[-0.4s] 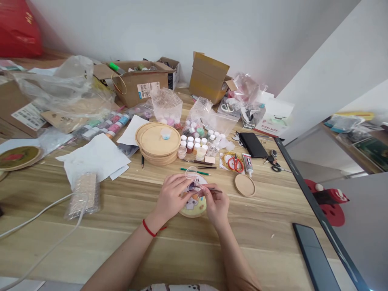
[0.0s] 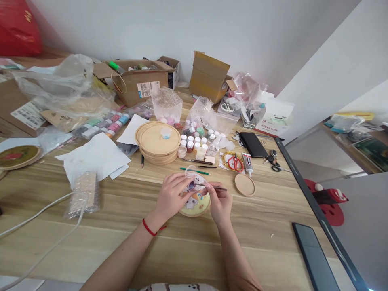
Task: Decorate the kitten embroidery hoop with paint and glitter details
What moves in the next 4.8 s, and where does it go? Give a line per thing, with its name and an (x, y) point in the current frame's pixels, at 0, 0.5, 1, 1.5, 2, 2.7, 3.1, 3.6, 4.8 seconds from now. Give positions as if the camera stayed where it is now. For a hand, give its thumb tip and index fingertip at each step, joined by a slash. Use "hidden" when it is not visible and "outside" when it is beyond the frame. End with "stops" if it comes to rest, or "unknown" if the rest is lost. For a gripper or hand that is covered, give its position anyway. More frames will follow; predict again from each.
small clear cup of purple paint: (191, 186) (179, 172) (178, 165) (178, 166) (179, 166) (183, 171) (187, 177) (185, 176) (180, 169)
thin dark-handled paint tool: (212, 187) (218, 189) (216, 188) (214, 189) (214, 189) (220, 185) (206, 176) (199, 176) (216, 189)
left hand: (195, 189)/(196, 179) (184, 177)/(182, 167) (183, 170)/(180, 163) (184, 170)/(181, 163) (185, 171)/(182, 164) (188, 175)/(187, 165) (190, 181)/(190, 170) (190, 181)/(189, 171) (185, 173)/(182, 165)
right hand: (208, 184)/(206, 187) (216, 186)/(214, 190) (214, 186)/(213, 190) (211, 186)/(210, 190) (210, 187)/(210, 189) (219, 183)/(217, 185) (199, 177)/(197, 176) (193, 175)/(191, 179) (214, 186)/(213, 191)

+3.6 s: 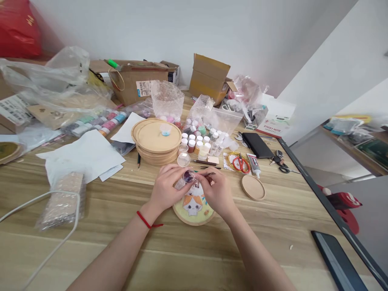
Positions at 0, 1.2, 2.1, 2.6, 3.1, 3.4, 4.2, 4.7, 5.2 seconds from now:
small clear cup of purple paint: (188, 176) (182, 169) (183, 169) (183, 169) (185, 170) (188, 172) stops
thin dark-handled paint tool: (204, 175) (223, 191) (223, 191) (223, 191) (230, 186) (219, 172) (205, 173) (205, 170) (208, 168)
left hand: (193, 181)/(192, 170) (188, 173)/(184, 164) (188, 173)/(185, 164) (188, 173)/(185, 165) (189, 173)/(188, 164) (192, 177)/(191, 164) (193, 180)/(193, 168) stops
right hand: (197, 174)/(194, 178) (220, 188)/(219, 195) (220, 188)/(218, 194) (220, 188)/(218, 193) (227, 183)/(226, 190) (211, 170)/(210, 175) (195, 171)/(192, 175) (194, 170)/(194, 174) (200, 166)/(201, 171)

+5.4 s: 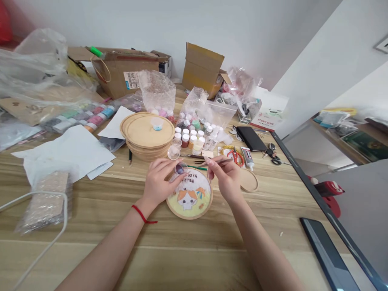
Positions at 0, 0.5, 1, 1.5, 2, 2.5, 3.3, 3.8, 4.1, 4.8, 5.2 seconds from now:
thin dark-handled paint tool: (215, 162) (216, 183) (215, 184) (215, 184) (215, 183) (216, 183) (216, 184) (217, 183) (223, 176) (196, 164) (197, 163)
right hand: (208, 161)/(208, 167) (212, 180)/(214, 187) (210, 181)/(212, 186) (210, 181)/(212, 186) (210, 181)/(213, 186) (211, 181)/(213, 186) (211, 181)/(213, 186) (212, 180)/(214, 187) (219, 173)/(220, 179) (184, 165)/(184, 170) (189, 162)/(190, 166)

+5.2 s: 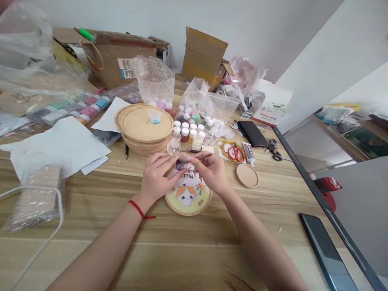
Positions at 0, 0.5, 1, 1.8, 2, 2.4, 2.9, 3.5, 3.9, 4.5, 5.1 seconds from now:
thin dark-handled paint tool: (197, 159) (218, 178) (216, 181) (215, 182) (215, 182) (219, 178) (197, 166) (204, 160) (221, 181) (217, 181) (216, 181)
right hand: (188, 157)/(189, 162) (214, 176)/(211, 179) (212, 180)/(212, 184) (211, 180)/(211, 184) (211, 180)/(211, 184) (215, 176)/(214, 180) (187, 165)/(184, 165) (197, 157)/(196, 165) (218, 177)/(217, 183) (212, 179)/(213, 185) (211, 179)/(212, 185)

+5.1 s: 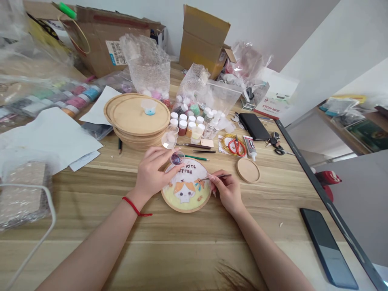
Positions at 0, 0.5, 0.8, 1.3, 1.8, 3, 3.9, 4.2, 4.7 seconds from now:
thin dark-handled paint tool: (215, 177) (215, 177) (215, 177) (216, 178) (215, 178) (208, 157) (197, 156) (199, 159) (207, 157)
right hand: (211, 175)/(211, 181) (211, 175)/(211, 180) (210, 175)/(211, 180) (211, 175)/(211, 181) (210, 176)/(211, 181) (200, 156)/(200, 159) (186, 157)/(183, 159) (188, 161)/(184, 161) (195, 162)/(191, 158)

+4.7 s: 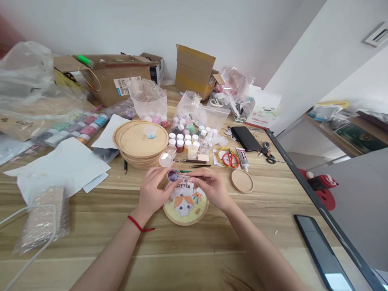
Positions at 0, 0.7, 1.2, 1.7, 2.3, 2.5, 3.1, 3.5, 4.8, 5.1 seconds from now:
small clear cup of purple paint: (173, 175) (159, 170) (157, 173) (158, 170) (169, 175) (171, 177) (175, 170) (178, 168) (175, 174) (180, 172)
thin dark-handled paint tool: (199, 176) (227, 174) (223, 175) (204, 164) (200, 162) stops
left hand: (177, 179)/(174, 166) (162, 175)/(161, 164) (163, 176)/(160, 166) (166, 176)/(162, 163) (175, 184)/(172, 165) (175, 184)/(176, 167) (181, 179)/(181, 160) (180, 173)/(183, 157) (179, 180)/(179, 160) (181, 178)/(181, 157)
right hand: (190, 179)/(188, 176) (227, 171)/(220, 172) (223, 173)/(218, 173) (200, 166)/(195, 164) (187, 164)/(182, 168) (174, 168)/(167, 176) (180, 155)/(169, 165) (181, 157)/(175, 165) (178, 166)/(177, 170) (178, 176)/(178, 164)

